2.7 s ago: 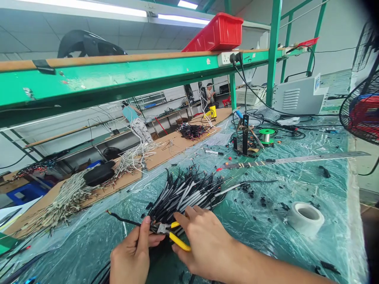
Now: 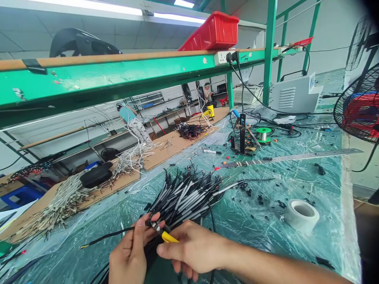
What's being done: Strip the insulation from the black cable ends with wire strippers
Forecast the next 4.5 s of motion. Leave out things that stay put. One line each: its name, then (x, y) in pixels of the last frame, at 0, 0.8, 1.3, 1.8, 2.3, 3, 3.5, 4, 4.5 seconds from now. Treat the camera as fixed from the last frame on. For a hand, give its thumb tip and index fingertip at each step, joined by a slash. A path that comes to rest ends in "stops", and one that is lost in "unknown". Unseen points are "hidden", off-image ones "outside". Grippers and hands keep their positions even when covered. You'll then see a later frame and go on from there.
yellow-handled wire cutters: (166, 236) (165, 239) (167, 240) (168, 239) (162, 247) (166, 241) (166, 241) (166, 246) (165, 246)
left hand: (144, 218)/(151, 215) (144, 220)/(147, 240) (144, 220)/(147, 257) (145, 221)/(155, 234) (140, 220)/(147, 228) (142, 220)/(145, 243) (142, 222)/(141, 248) (140, 223)/(146, 234) (141, 221)/(143, 230)
right hand: (160, 251)/(173, 262) (156, 258)/(168, 266) (164, 263)/(178, 252) (158, 254)/(162, 265) (158, 245)/(145, 278) (165, 262)/(171, 241) (166, 261)/(170, 240) (158, 267)/(170, 267) (154, 260)/(164, 276)

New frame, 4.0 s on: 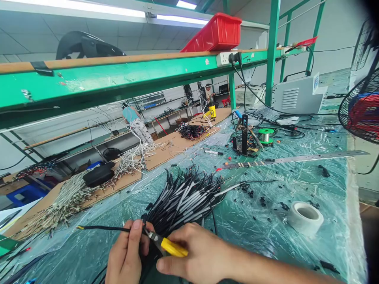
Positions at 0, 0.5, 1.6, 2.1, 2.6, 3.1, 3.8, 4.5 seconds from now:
yellow-handled wire cutters: (168, 245) (167, 245) (167, 243) (170, 239) (169, 239) (170, 239) (175, 235) (173, 236)
black cable with grey sleeve: (127, 230) (129, 225) (131, 226) (134, 226) (135, 224) (134, 227) (141, 222) (134, 222)
left hand: (142, 222)/(148, 233) (143, 221)/(145, 229) (148, 216)/(150, 239) (151, 217)/(156, 240) (153, 216)/(152, 229) (148, 216)/(154, 230) (151, 217)/(158, 231) (149, 219)/(158, 233)
right hand: (159, 267)/(171, 267) (156, 259)/(166, 276) (160, 267)/(172, 262) (172, 256)/(176, 233) (170, 253)/(175, 238) (162, 255)/(173, 261) (167, 256)/(175, 251) (167, 258)/(173, 262)

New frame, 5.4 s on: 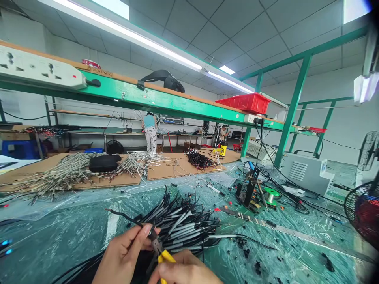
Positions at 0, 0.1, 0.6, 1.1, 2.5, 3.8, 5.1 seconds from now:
yellow-handled wire cutters: (163, 256) (163, 256) (166, 255) (166, 256) (165, 254) (166, 253) (170, 248)
black cable with grey sleeve: (139, 225) (138, 224) (142, 225) (145, 223) (138, 225) (139, 225) (157, 227)
left hand: (154, 227)/(158, 235) (153, 226)/(159, 229) (156, 228)/(161, 237) (156, 226)/(155, 241) (152, 227)/(153, 235) (153, 226)/(155, 224) (156, 233)/(155, 231)
right hand: (158, 270)/outside (158, 266)/outside (166, 281)/(168, 254) (161, 276)/(166, 273) (158, 268)/outside (155, 269)/outside (158, 262)/(157, 269)

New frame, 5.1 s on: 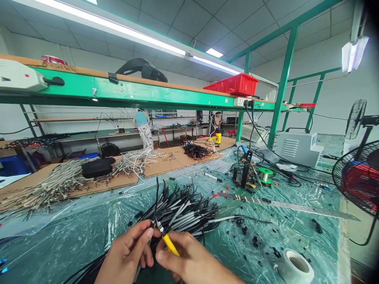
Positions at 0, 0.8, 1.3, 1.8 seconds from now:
yellow-handled wire cutters: (168, 241) (164, 249) (153, 262) (157, 258)
black cable with grey sleeve: (153, 223) (127, 225) (123, 235) (127, 231)
left hand: (152, 229)/(154, 226) (121, 216)/(121, 218) (122, 214)/(118, 217) (129, 214)/(127, 208)
right hand: (155, 256)/(157, 261) (147, 278)/(148, 260) outside outside/(142, 277)

